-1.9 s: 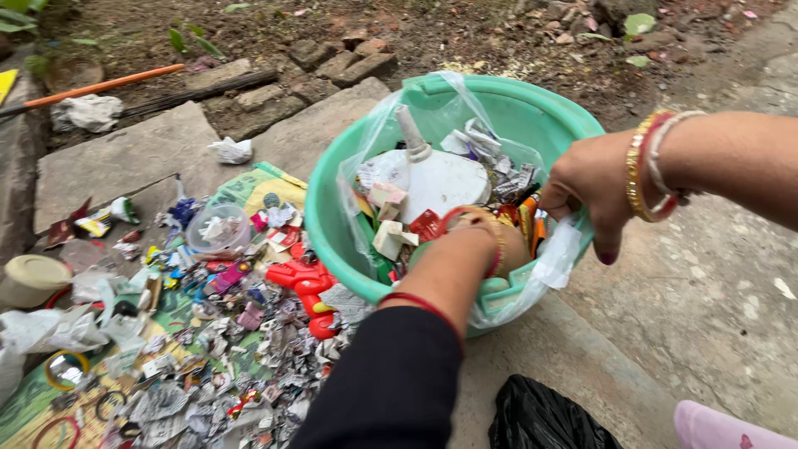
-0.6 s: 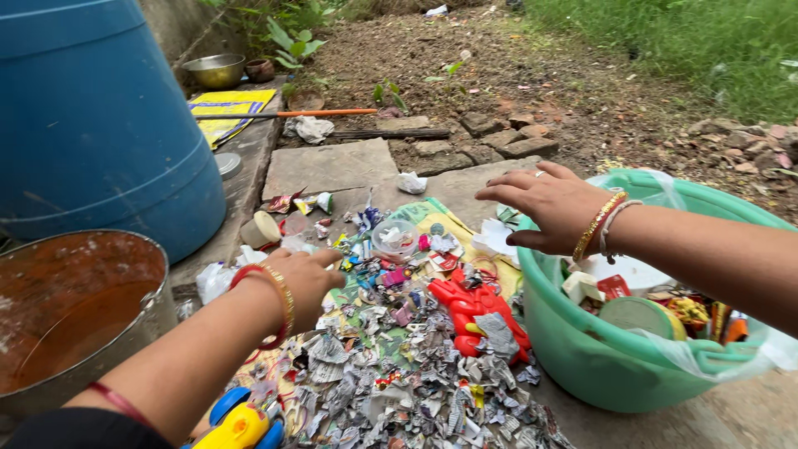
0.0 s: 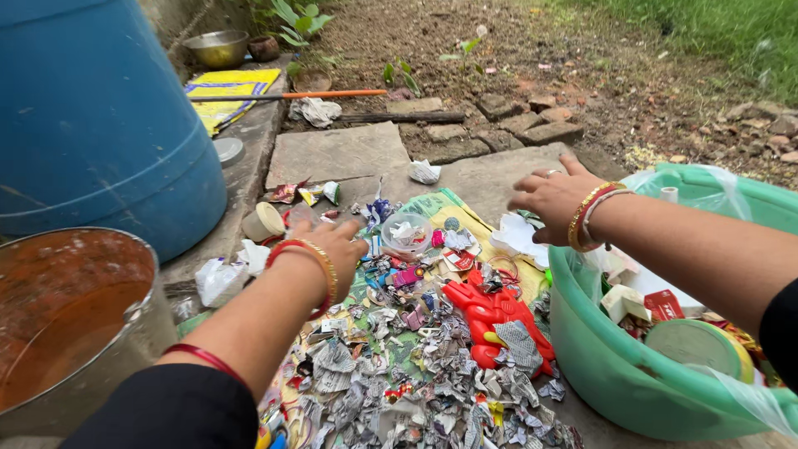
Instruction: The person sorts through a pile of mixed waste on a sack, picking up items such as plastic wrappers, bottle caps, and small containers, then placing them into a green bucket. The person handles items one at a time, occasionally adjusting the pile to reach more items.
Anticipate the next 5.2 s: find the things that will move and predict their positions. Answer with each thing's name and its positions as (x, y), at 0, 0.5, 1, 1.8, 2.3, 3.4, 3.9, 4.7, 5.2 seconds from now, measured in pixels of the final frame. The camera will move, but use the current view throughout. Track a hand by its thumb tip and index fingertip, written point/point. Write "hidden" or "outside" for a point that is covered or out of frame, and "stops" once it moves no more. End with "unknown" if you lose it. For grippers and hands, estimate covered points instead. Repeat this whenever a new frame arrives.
white plastic animal figure: (517, 237) (517, 237) (517, 237) (529, 125) (716, 257) (759, 288) (772, 297) (771, 317) (797, 333)
left hand: (336, 279)/(360, 252) (467, 264)/(480, 245) (505, 279)/(521, 261) (522, 137)/(505, 140) (727, 240)/(692, 235) (743, 317)/(746, 221) (776, 260)/(757, 233) (716, 308)/(762, 262) (518, 261)/(525, 232)
right hand: (541, 243)/(514, 208) (571, 223)/(559, 189) (563, 224)/(553, 187) outside/(784, 290) outside outside outside (791, 213)/(770, 212) outside

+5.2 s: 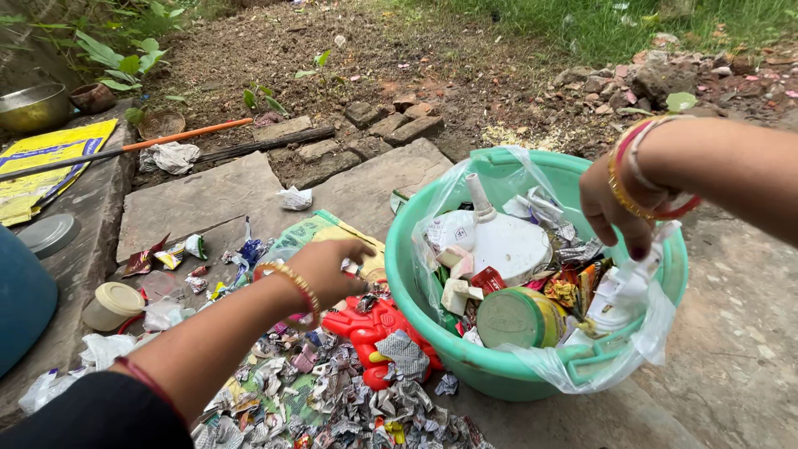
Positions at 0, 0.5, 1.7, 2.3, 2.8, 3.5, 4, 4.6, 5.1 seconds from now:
thin red bangle: hidden hidden (353, 276) (373, 281) (291, 193) (389, 32) (505, 179) (478, 259) hidden
left hand: (365, 290)/(371, 256) (297, 297)/(301, 268) (354, 320)/(347, 306) (377, 309)/(378, 290) (292, 190)/(296, 175) (345, 44)/(350, 16) (476, 151)/(486, 146) (462, 229)/(471, 228) (446, 227)/(448, 227)
right hand: (617, 252)/(603, 243) (504, 243)/(487, 217) (411, 293)/(389, 277) (405, 293)/(382, 280) (417, 265)/(390, 243) (447, 40)/(448, 15) (552, 169)/(555, 162) (551, 195)/(543, 186) (550, 196)/(544, 187)

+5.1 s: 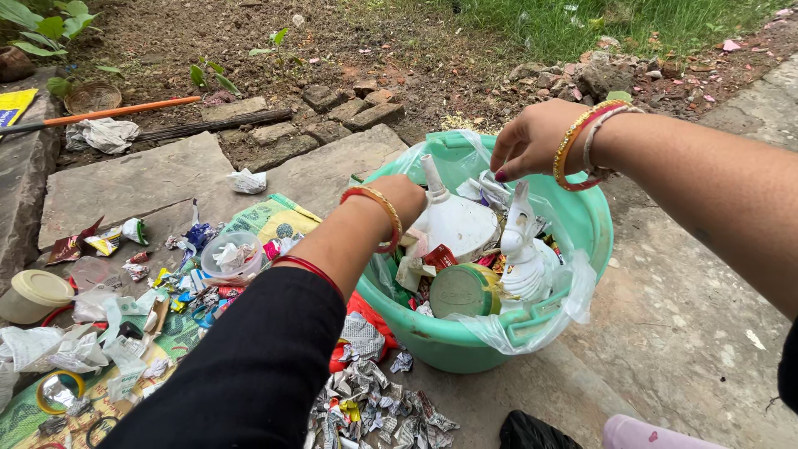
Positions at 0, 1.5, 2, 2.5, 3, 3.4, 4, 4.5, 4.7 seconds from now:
pink and purple wrapper: (233, 302) (233, 302) (233, 302) (233, 302) (233, 302) (233, 302) (233, 302) (227, 285) (213, 258)
left hand: (402, 211)/(405, 211) (378, 238)/(385, 231) (409, 239)/(412, 204) (308, 185)/(326, 162) (224, 213)/(243, 192) (127, 292)/(148, 267) (216, 323)/(231, 311) (227, 291)/(220, 298) (219, 274)/(211, 265)
right hand: (502, 181)/(496, 173) (498, 187)/(491, 176) (493, 189)/(486, 178) (428, 195)/(423, 185) (308, 239)/(308, 228) (249, 268)/(245, 260) (273, 271)/(275, 260) (262, 256)/(264, 249) (272, 233)/(266, 216)

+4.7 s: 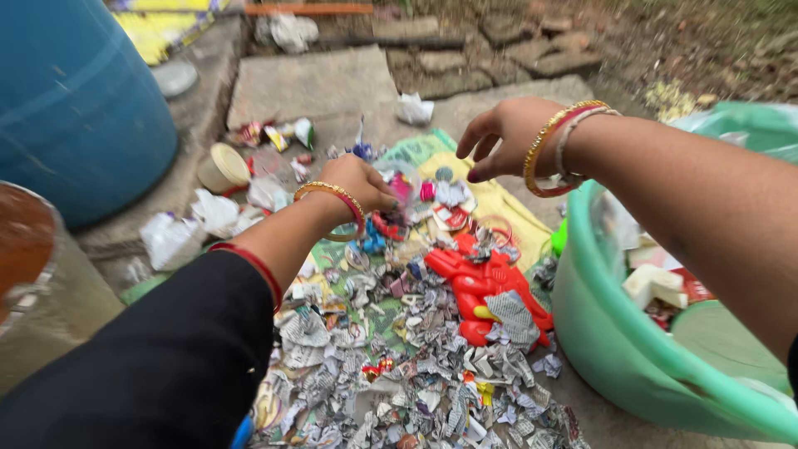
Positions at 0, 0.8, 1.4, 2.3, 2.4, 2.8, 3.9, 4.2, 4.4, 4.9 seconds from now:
pink and purple wrapper: (399, 191) (695, 230) (729, 165) (701, 254) (696, 275) (698, 276) (700, 280) (712, 295) stops
left hand: (392, 207)/(385, 194) (675, 252)/(624, 147) (675, 183)/(665, 155) (671, 225)/(665, 199) (670, 243)/(664, 224) (681, 275)/(682, 238) (656, 289)/(672, 274) (649, 241)/(668, 222) (577, 214)/(616, 181) (371, 232)/(390, 191)
right hand: (475, 180)/(465, 158) (633, 277)/(591, 191) (700, 237)/(701, 180) (782, 270)/(737, 200) (782, 285)/(734, 218) (780, 311)/(718, 243) (782, 257)/(743, 196) (736, 229)/(699, 170) (685, 236)/(639, 178) (556, 251)/(503, 157)

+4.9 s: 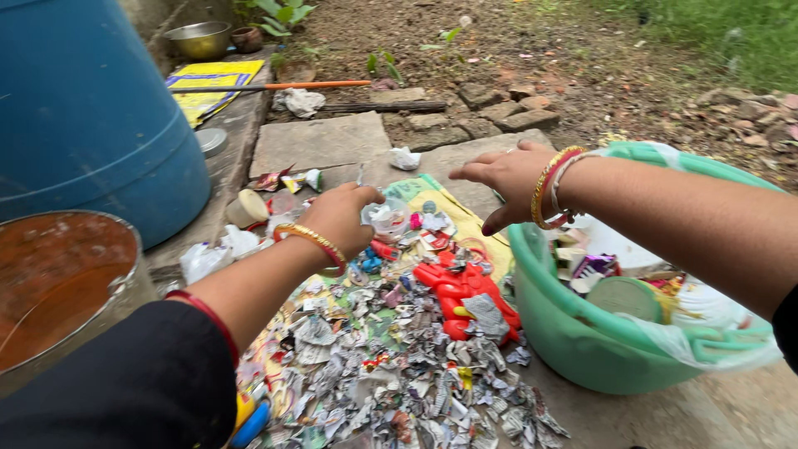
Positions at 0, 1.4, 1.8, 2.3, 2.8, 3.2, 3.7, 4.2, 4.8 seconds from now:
thin red bangle: hidden hidden hidden (273, 301) (337, 224) (520, 160) hidden hidden hidden
left hand: (365, 228)/(379, 201) (262, 327)/(269, 302) (269, 377)/(275, 357) (265, 309)/(255, 303) (319, 225)/(326, 207) (505, 159)/(506, 137) (572, 198)/(577, 187) (533, 205)/(526, 197) (534, 214)/(522, 208)
right hand: (490, 235)/(454, 175) (368, 265)/(332, 201) (361, 269)/(323, 215) (366, 257)/(331, 205) (448, 229)/(421, 177) (599, 212)/(581, 171) (663, 240)/(640, 206) (644, 244)/(622, 207) (620, 254)/(597, 219)

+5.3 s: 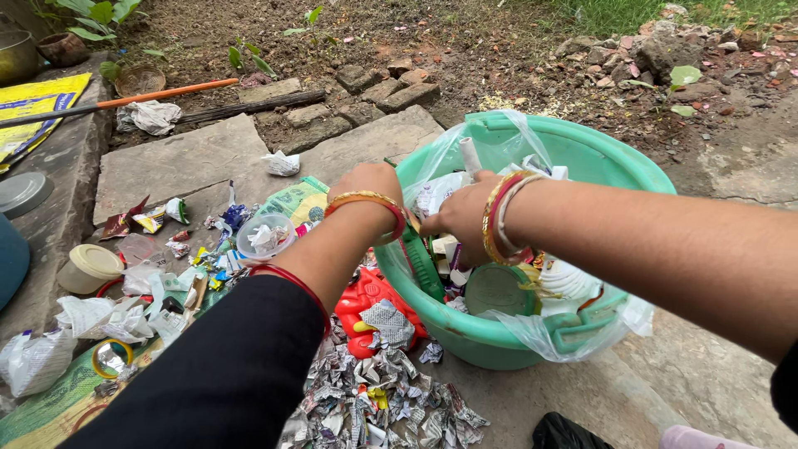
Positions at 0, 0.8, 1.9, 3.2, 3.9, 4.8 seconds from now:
left hand: (396, 217)/(382, 197) (387, 212)/(379, 208) (393, 212)/(381, 216) (95, 400)/(76, 384) outside outside/(125, 442)
right hand: (467, 271)/(424, 239) (475, 269)/(409, 250) (442, 257)/(424, 264) (194, 351)/(138, 305) (212, 369)/(168, 343) (258, 318)/(220, 296)

